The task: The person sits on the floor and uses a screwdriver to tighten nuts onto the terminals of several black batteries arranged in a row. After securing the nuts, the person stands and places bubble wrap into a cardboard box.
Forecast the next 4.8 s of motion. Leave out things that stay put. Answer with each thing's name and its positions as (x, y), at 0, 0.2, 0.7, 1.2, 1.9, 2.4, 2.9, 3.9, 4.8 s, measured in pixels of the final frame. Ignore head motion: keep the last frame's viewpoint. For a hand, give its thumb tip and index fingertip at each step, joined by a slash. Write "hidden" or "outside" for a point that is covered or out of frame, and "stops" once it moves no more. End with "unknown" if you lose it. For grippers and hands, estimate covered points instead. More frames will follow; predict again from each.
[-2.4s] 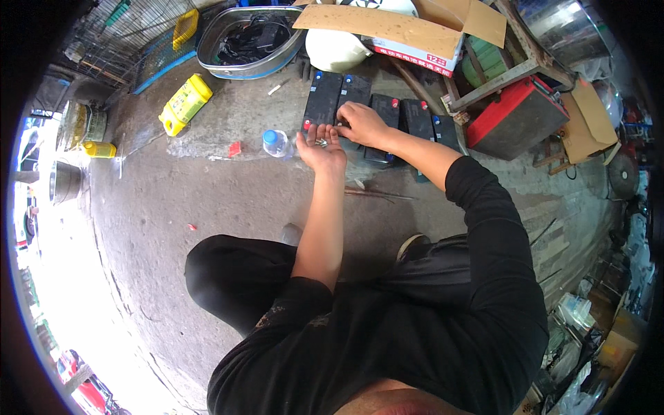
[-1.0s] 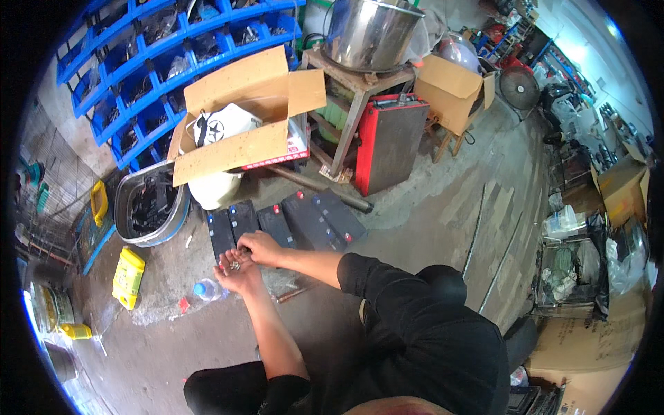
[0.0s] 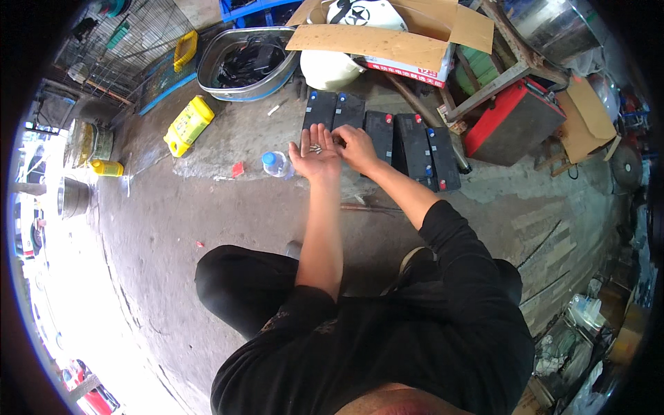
left hand: (287, 145)/(305, 131) (287, 144)/(305, 128) (288, 142)/(308, 126) (287, 143)/(309, 126) (298, 135)/(323, 123) (300, 136)/(321, 126) stops
right hand: (333, 146)/(334, 137) (334, 147)/(334, 137) (333, 144)/(335, 136) (334, 144)/(336, 136) (335, 137)/(331, 128) (349, 97)/(342, 91) (344, 98)/(338, 95) (340, 99)/(344, 97) (337, 96)/(346, 93)

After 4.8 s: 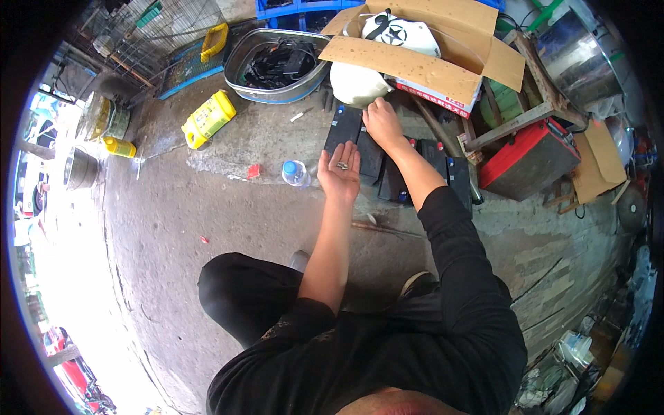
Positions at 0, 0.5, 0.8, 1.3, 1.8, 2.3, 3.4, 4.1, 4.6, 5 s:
small metal terminal bolt: hidden hidden hidden hidden hidden hidden hidden hidden (361, 114) (348, 108)
right hand: (362, 113)/(371, 111) (368, 115)/(367, 108) (365, 115)/(369, 110) (364, 115)/(370, 110) (364, 115)/(370, 109) (364, 116)/(369, 110) (364, 115)/(369, 108) (347, 165)/(339, 156) (355, 119)/(354, 112) (347, 109)/(345, 98)

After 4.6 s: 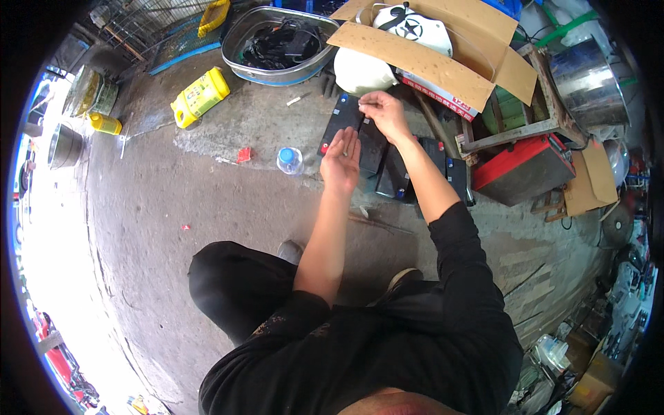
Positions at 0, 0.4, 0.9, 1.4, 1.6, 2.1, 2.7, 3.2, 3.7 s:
small metal terminal bolt: (366, 105) (351, 97) (348, 98) hidden hidden hidden hidden hidden hidden
right hand: (360, 109)/(359, 102) (352, 98)/(351, 86) (353, 100)/(351, 93) (349, 100)/(349, 93) (349, 99)/(346, 95) (346, 97)/(342, 92) (344, 97)/(343, 94) (342, 102)/(345, 90) (339, 101)/(345, 92)

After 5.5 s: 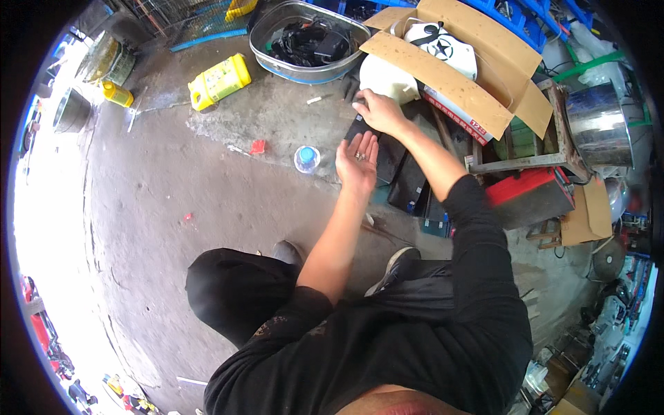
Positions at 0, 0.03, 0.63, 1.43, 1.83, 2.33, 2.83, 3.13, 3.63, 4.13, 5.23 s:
handful of small metal bolts: (360, 156) (359, 156) (351, 162) (346, 172) stops
small metal terminal bolt: hidden hidden (358, 147) (344, 150) (343, 150) hidden hidden hidden hidden hidden hidden
left hand: (344, 141)/(360, 136) (342, 142)/(360, 136) (333, 147)/(350, 141) (323, 163)/(338, 160) (320, 166)/(337, 161) (316, 172)/(336, 162) (317, 169)/(338, 161) (316, 169)/(337, 161) (315, 168)/(335, 161) (316, 166)/(334, 160) (322, 165)/(334, 160)
right hand: (355, 106)/(358, 99) (356, 110)/(356, 103) (363, 149)/(361, 144) (347, 149)/(344, 145) (345, 151)/(345, 146) (342, 151)/(346, 143) (339, 153)/(346, 143) (337, 152)/(347, 142) (341, 150)/(335, 138) stops

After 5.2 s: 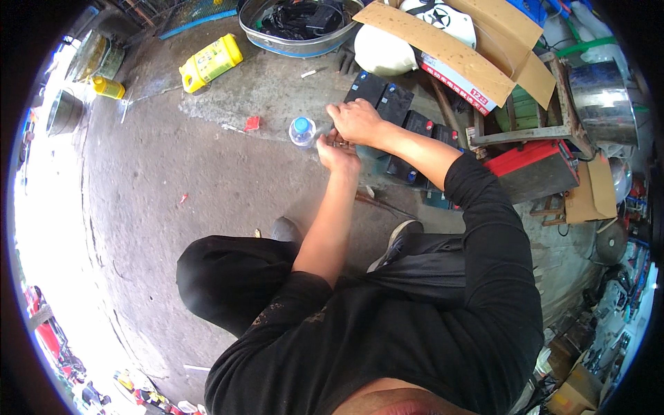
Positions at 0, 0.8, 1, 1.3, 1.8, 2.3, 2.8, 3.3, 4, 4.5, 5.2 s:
handful of small metal bolts: (340, 145) (341, 145) (341, 145) (341, 143) (342, 145) (375, 116) (366, 115) hidden hidden hidden hidden
left hand: (319, 137)/(332, 132) (319, 136)/(333, 131) (318, 135)/(333, 131) (319, 135)/(333, 131) (321, 133)/(333, 129) (366, 104)/(370, 97) (374, 114)/(372, 110) (370, 108)/(375, 103) (410, 85)/(409, 83) (463, 257)/(457, 242) unknown
right hand: (336, 123)/(336, 111) (335, 125)/(336, 113) (334, 125)/(334, 112) (332, 127)/(334, 113) (332, 124)/(333, 114) (450, 161)/(451, 146) (434, 174)/(434, 156) (432, 194)/(426, 169) (425, 167)/(429, 135) (433, 209)/(439, 196) (632, 322)/(632, 313)

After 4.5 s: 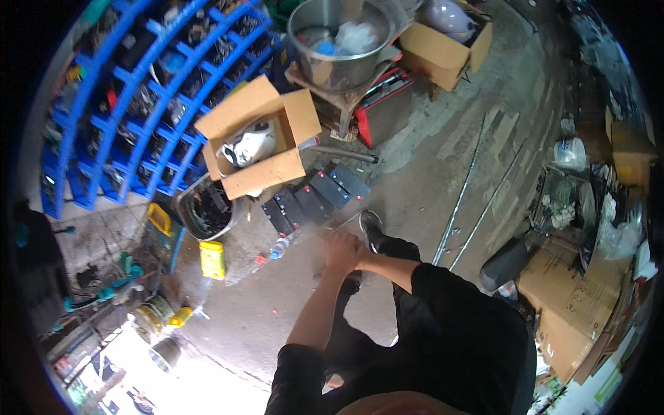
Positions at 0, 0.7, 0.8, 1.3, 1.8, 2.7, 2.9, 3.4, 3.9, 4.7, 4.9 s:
left hand: (361, 245)/(355, 240) (576, 133)/(559, 130) (586, 120)/(571, 114) (588, 58)/(581, 57) (605, 54)/(603, 56) unknown
right hand: (325, 254)/(326, 242) (546, 146)/(538, 139) (562, 131)/(554, 124) (588, 78)/(581, 77) (613, 94)/(609, 96) unknown

